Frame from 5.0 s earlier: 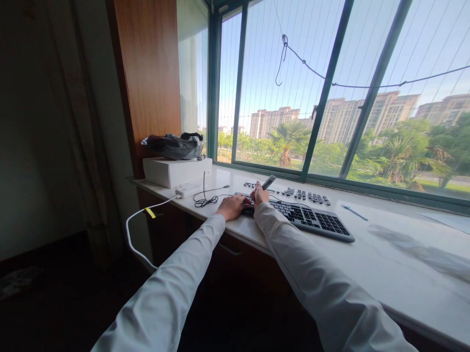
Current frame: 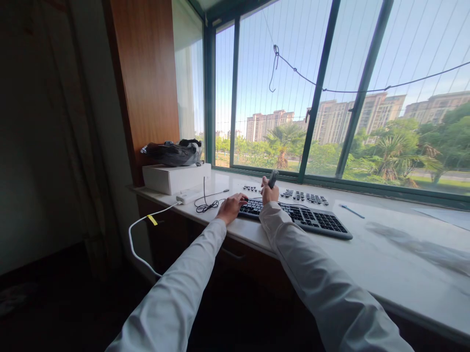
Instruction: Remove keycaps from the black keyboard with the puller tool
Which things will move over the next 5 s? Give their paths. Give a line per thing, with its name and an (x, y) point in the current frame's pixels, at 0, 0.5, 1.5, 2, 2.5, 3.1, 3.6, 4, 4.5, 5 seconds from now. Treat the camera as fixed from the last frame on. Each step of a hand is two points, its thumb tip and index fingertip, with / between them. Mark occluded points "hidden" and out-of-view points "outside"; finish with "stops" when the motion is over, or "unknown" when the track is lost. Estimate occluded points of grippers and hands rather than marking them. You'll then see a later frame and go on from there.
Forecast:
dark keycap puller tool: (272, 180) (251, 188) (251, 190) (252, 188) (246, 193) stops
left hand: (246, 202)/(248, 200) (246, 201)/(247, 199) (244, 203)/(246, 198) (244, 203)/(246, 200) (240, 197)/(241, 195) (240, 197)/(238, 193) (240, 198)/(240, 196) stops
right hand: (263, 177)/(260, 186) (250, 192)/(251, 196) (249, 193)/(251, 196) (251, 191)/(252, 194) (245, 196)/(247, 196) (242, 196)/(245, 195) (242, 196)/(246, 196) (242, 195)/(246, 197) stops

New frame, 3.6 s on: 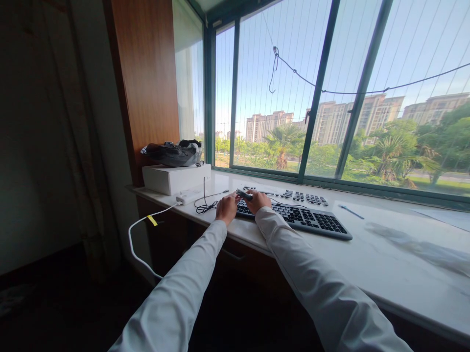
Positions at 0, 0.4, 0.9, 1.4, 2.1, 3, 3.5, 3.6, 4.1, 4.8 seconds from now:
dark keycap puller tool: (245, 196) (246, 194) (246, 193) (246, 193) (246, 194) (246, 194) (247, 194) (250, 193) (283, 199) (308, 212)
right hand: (242, 197)/(246, 197) (243, 196)/(246, 198) (243, 196)/(246, 199) (243, 196)/(246, 201) (242, 197)/(245, 201) (242, 198)/(245, 201) (246, 197)/(248, 197) (249, 196)/(250, 196) (287, 198)/(286, 196) (311, 214)/(309, 210)

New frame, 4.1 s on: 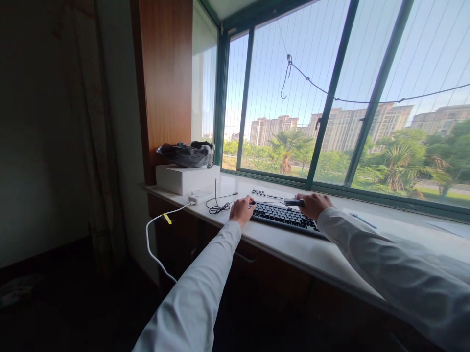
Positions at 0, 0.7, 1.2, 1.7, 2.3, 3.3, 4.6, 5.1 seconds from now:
dark keycap puller tool: (295, 203) (320, 218) (306, 220) (301, 225) stops
left hand: (256, 206)/(255, 202) (256, 206)/(257, 202) (260, 195)/(260, 192) (267, 188)/(267, 186) (268, 189)/(268, 189) (266, 193)/(266, 192) (263, 189)/(261, 189) (264, 190)/(261, 190)
right hand: (299, 204)/(298, 201) (323, 220)/(321, 216) (316, 225)/(311, 222) (311, 227)/(307, 224) (311, 222)/(310, 225) stops

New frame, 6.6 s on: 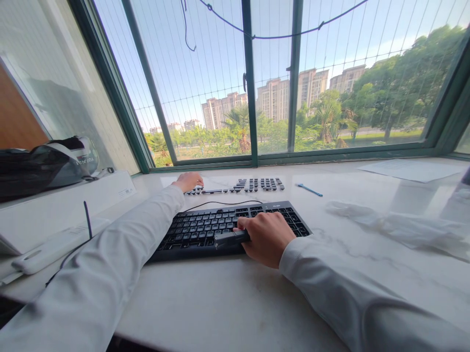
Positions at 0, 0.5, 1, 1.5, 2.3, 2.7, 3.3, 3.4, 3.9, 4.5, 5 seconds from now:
dark keycap puller tool: (233, 238) (233, 238) (233, 237) (232, 237) (232, 237) (231, 237) (231, 237) (231, 237) (231, 237) (232, 237) (240, 226)
left hand: (203, 184)/(202, 185) (196, 186)/(200, 187) (195, 185)/(202, 187) (198, 186)/(200, 186) (204, 186)/(203, 187) (203, 189)/(203, 188) (203, 189)/(203, 187) (203, 189)/(203, 187) (203, 190)/(203, 187) (201, 188)/(202, 185) (193, 185)/(195, 186)
right hand: (243, 231)/(244, 232) (243, 233)/(243, 232) (245, 235)/(243, 232) (246, 236)/(243, 232) (245, 235)/(244, 232) (245, 237)/(243, 232) (244, 235)/(244, 233) (245, 236)/(244, 233) (245, 236)/(243, 232) (245, 236)/(243, 233) (255, 227)/(251, 224)

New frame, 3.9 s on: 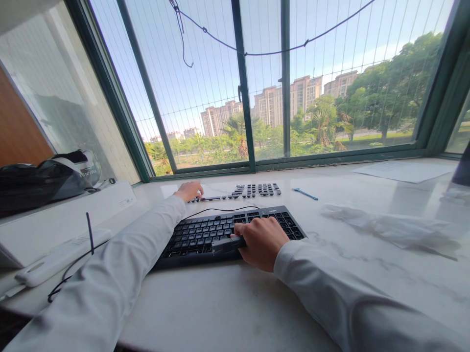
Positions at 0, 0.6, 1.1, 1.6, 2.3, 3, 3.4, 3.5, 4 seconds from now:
dark keycap puller tool: (228, 243) (230, 243) (237, 232) (251, 219) (258, 212) stops
left hand: (202, 197)/(202, 195) (200, 195)/(201, 193) (192, 193)/(194, 193) (183, 199)/(187, 199) (158, 217)/(162, 221) (149, 228)/(160, 231) (152, 229)/(162, 234) (154, 230)/(163, 234) (156, 229)/(164, 239)
right hand: (242, 242)/(241, 238) (242, 241)/(240, 238) (251, 232)/(248, 230) (259, 219)/(255, 217) (265, 214)/(260, 211) (262, 220)/(262, 214) stops

